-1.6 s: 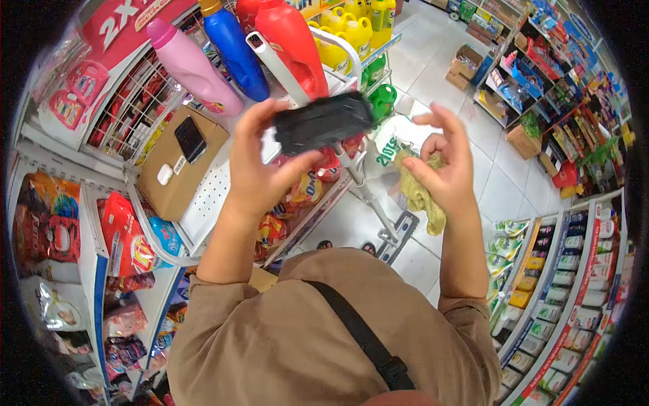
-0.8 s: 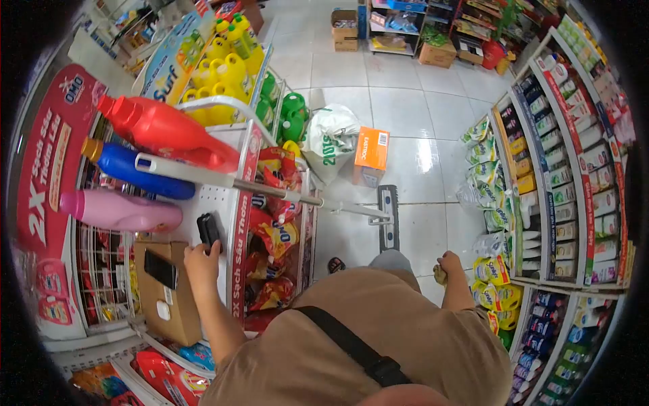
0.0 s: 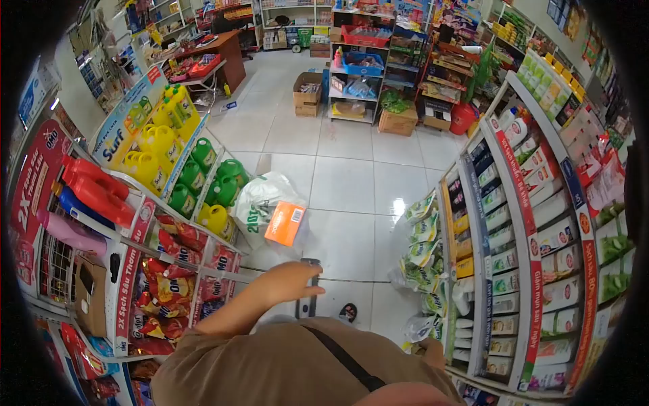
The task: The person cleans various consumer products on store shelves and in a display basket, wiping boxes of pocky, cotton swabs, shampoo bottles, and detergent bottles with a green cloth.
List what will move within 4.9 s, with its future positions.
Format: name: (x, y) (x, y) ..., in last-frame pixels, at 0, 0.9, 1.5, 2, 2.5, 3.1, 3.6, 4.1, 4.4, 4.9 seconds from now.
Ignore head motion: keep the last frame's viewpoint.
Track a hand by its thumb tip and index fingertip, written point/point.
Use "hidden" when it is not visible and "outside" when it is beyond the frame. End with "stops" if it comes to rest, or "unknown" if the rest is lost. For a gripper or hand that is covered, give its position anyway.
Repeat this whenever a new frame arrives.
green cloth: hidden (389, 166) (365, 102) (355, 51) (349, 33) (360, 35) (351, 23) (333, 21) (321, 24) (322, 39)
pink Pocky box: hidden hidden hidden hidden hidden (349, 21) (346, 21) (336, 25) (326, 27) (321, 35)
left hand: (322, 291)/(318, 271) (363, 138)/(359, 134) (356, 88)/(356, 99) (367, 15)/(365, 9) (340, 14)/(337, 14) (348, 24)/(343, 26) (345, 24)/(340, 24) (340, 28)/(337, 27) (325, 34)/(324, 34) (322, 37)/(325, 35)
right hand: (416, 341)/(419, 346) (395, 154)/(393, 155) (365, 102)/(362, 99) (354, 47)/(348, 49) (352, 28)/(348, 30) (361, 34)/(360, 34) (352, 25)/(349, 21) (333, 22)/(330, 20) (322, 24)/(319, 23) (321, 37)/(318, 37)

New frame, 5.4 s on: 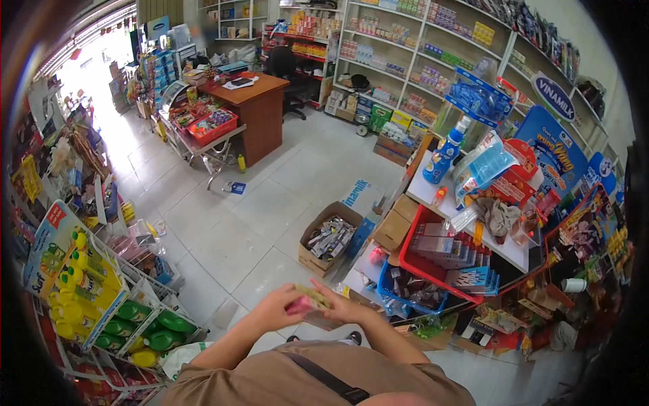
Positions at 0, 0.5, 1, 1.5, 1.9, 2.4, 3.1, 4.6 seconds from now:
green cloth: (313, 296) (254, 276) (317, 267) (344, 277) (338, 276) (324, 266) hidden (362, 265)
pink Pocky box: (301, 304) (332, 286) (438, 268) (435, 255) (426, 267) stops
light blue Pocky box: hidden hidden hidden hidden (437, 242) (434, 235) (376, 281) (348, 281)
left hand: (304, 314)/(308, 299) (237, 258)/(238, 259) (301, 262)/(305, 257) (327, 273)/(330, 269) (323, 270)/(324, 269) (312, 259)/(313, 258) (363, 287)/(365, 280) (352, 291)/(355, 274)
right hand: (322, 317)/(311, 279) (338, 302)/(336, 286) (433, 265)/(443, 255) (435, 265)/(439, 257) (439, 268)/(435, 257) (450, 249)/(451, 240) (409, 281)/(405, 269) (364, 269)/(369, 260)

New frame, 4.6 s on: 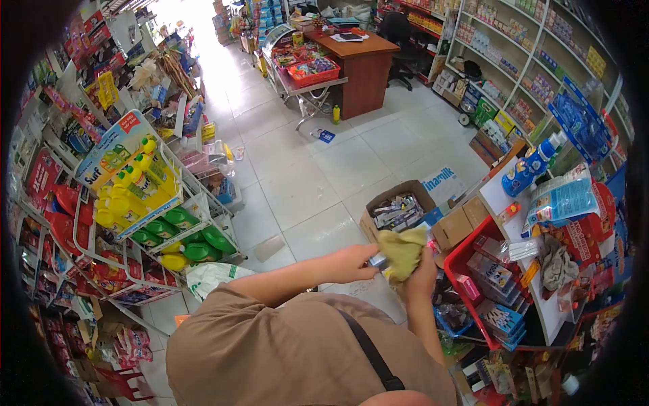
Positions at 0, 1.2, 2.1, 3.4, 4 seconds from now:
green cloth: (402, 251) (423, 249) (428, 233) (415, 256) (376, 278)
light blue Pocky box: (379, 260) (380, 210) (398, 240) (377, 254) (397, 234)
left hand: (377, 272)/(389, 256) (361, 239)/(368, 220) (378, 265)/(386, 235) (352, 263)/(372, 252) (380, 263)/(386, 235)
right hand: (401, 256)/(411, 248) (413, 260)/(419, 248) (410, 253)/(412, 243) (419, 250)/(413, 241) (381, 266)/(385, 249)

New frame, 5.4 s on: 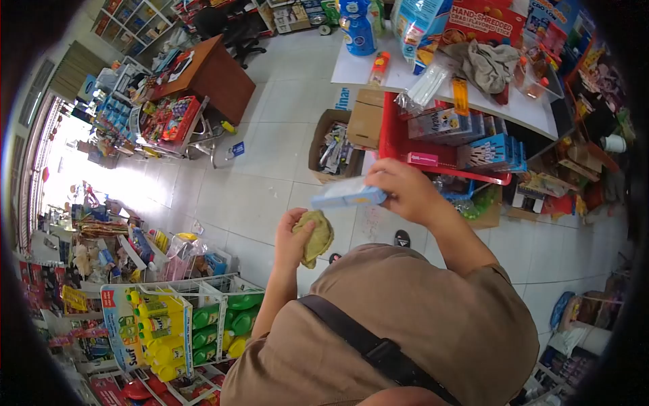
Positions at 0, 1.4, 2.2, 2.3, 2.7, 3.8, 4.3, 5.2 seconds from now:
green cloth: (314, 236) (317, 234) (310, 219) (333, 228) (337, 255) (333, 172) (328, 178) (327, 182)
light blue Pocky box: (349, 194) (457, 169) stops
light blue Pocky box: (433, 124) (433, 124) (386, 185) (352, 216) (342, 209) (332, 193) (320, 176) (321, 189)
left hand: (312, 222)/(306, 211) (314, 223)/(310, 214) (290, 206)/(299, 198) (316, 211)/(324, 200) (347, 244)/(337, 210) (339, 214)/(357, 210) (324, 202)/(331, 181) (316, 207)/(305, 187)
right hand: (378, 201)/(371, 184) (453, 136)/(450, 110) (423, 197)/(423, 160) (382, 221)/(376, 189) (338, 199)/(334, 174) (336, 191)/(331, 170) (336, 208)/(337, 189) (332, 207)/(326, 187)

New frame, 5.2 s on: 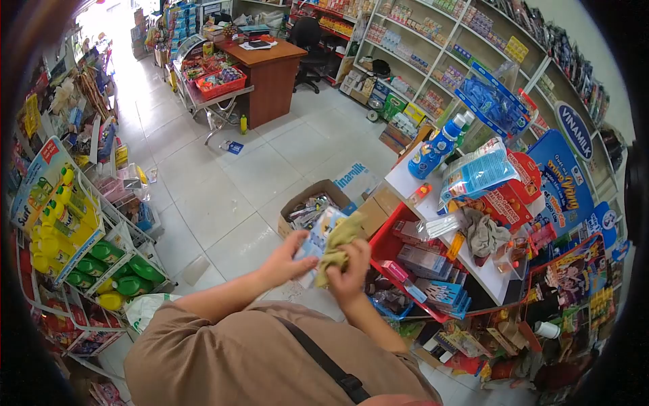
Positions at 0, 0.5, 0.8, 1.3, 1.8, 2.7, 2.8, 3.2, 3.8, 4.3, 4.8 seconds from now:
green cloth: (340, 245) (321, 233) (354, 221) (364, 226) (308, 286) (285, 244) (289, 245) (292, 246) (285, 252) (317, 247) (314, 269)
light blue Pocky box: (318, 244) (327, 211) (325, 265) (330, 237) (301, 264) (432, 262) (432, 274) (417, 281) stops
red Pocky box: hidden hidden hidden hidden hidden (411, 229) (411, 229) (411, 229) (418, 232) (332, 267) (295, 237)
left hand: (315, 256)/(312, 235) (305, 240)/(313, 225) (316, 255)/(329, 245) (327, 272)/(323, 232) (295, 263)/(301, 254) (285, 246)/(284, 236) (290, 246)/(289, 240) (291, 245)/(290, 239) (287, 261)/(289, 246) (309, 281)/(321, 253) (284, 267)/(290, 242)
right hand: (329, 264)/(339, 247) (310, 262)/(314, 247) (342, 237)/(354, 222) (364, 231)/(371, 219) (304, 260)/(302, 243) (443, 282)/(451, 269) (442, 287)/(451, 272) (433, 269)/(443, 254) (437, 246)/(455, 230) (356, 268)/(361, 257) (312, 263)/(316, 246)

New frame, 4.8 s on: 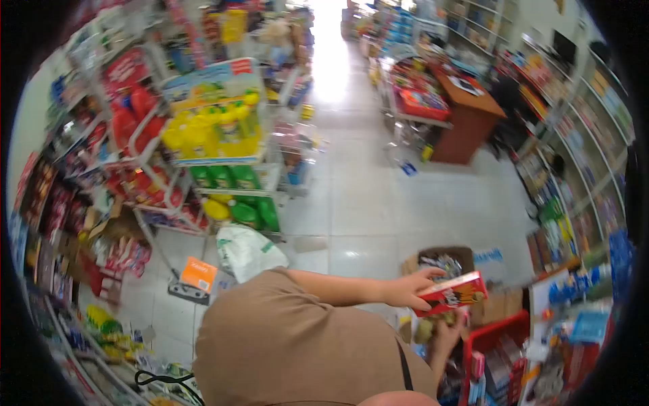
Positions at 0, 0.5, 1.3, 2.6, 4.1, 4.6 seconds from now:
green cloth: (434, 324) (439, 290) (476, 294) (452, 323) (442, 304) (453, 320)
red Pocky box: (450, 293) (440, 267) (472, 282) (458, 305) (454, 326) (459, 333)
left hand: (425, 310)/(441, 294) (434, 272)/(448, 261) (456, 290)/(473, 279) (439, 305)/(449, 285) (429, 330)/(442, 304) (439, 334)/(452, 321)
right hand: (437, 318)/(449, 307) (423, 306)/(434, 296) (452, 300)/(466, 289) (481, 310)/(480, 296) (465, 333)/(483, 322) (465, 341)/(475, 336)

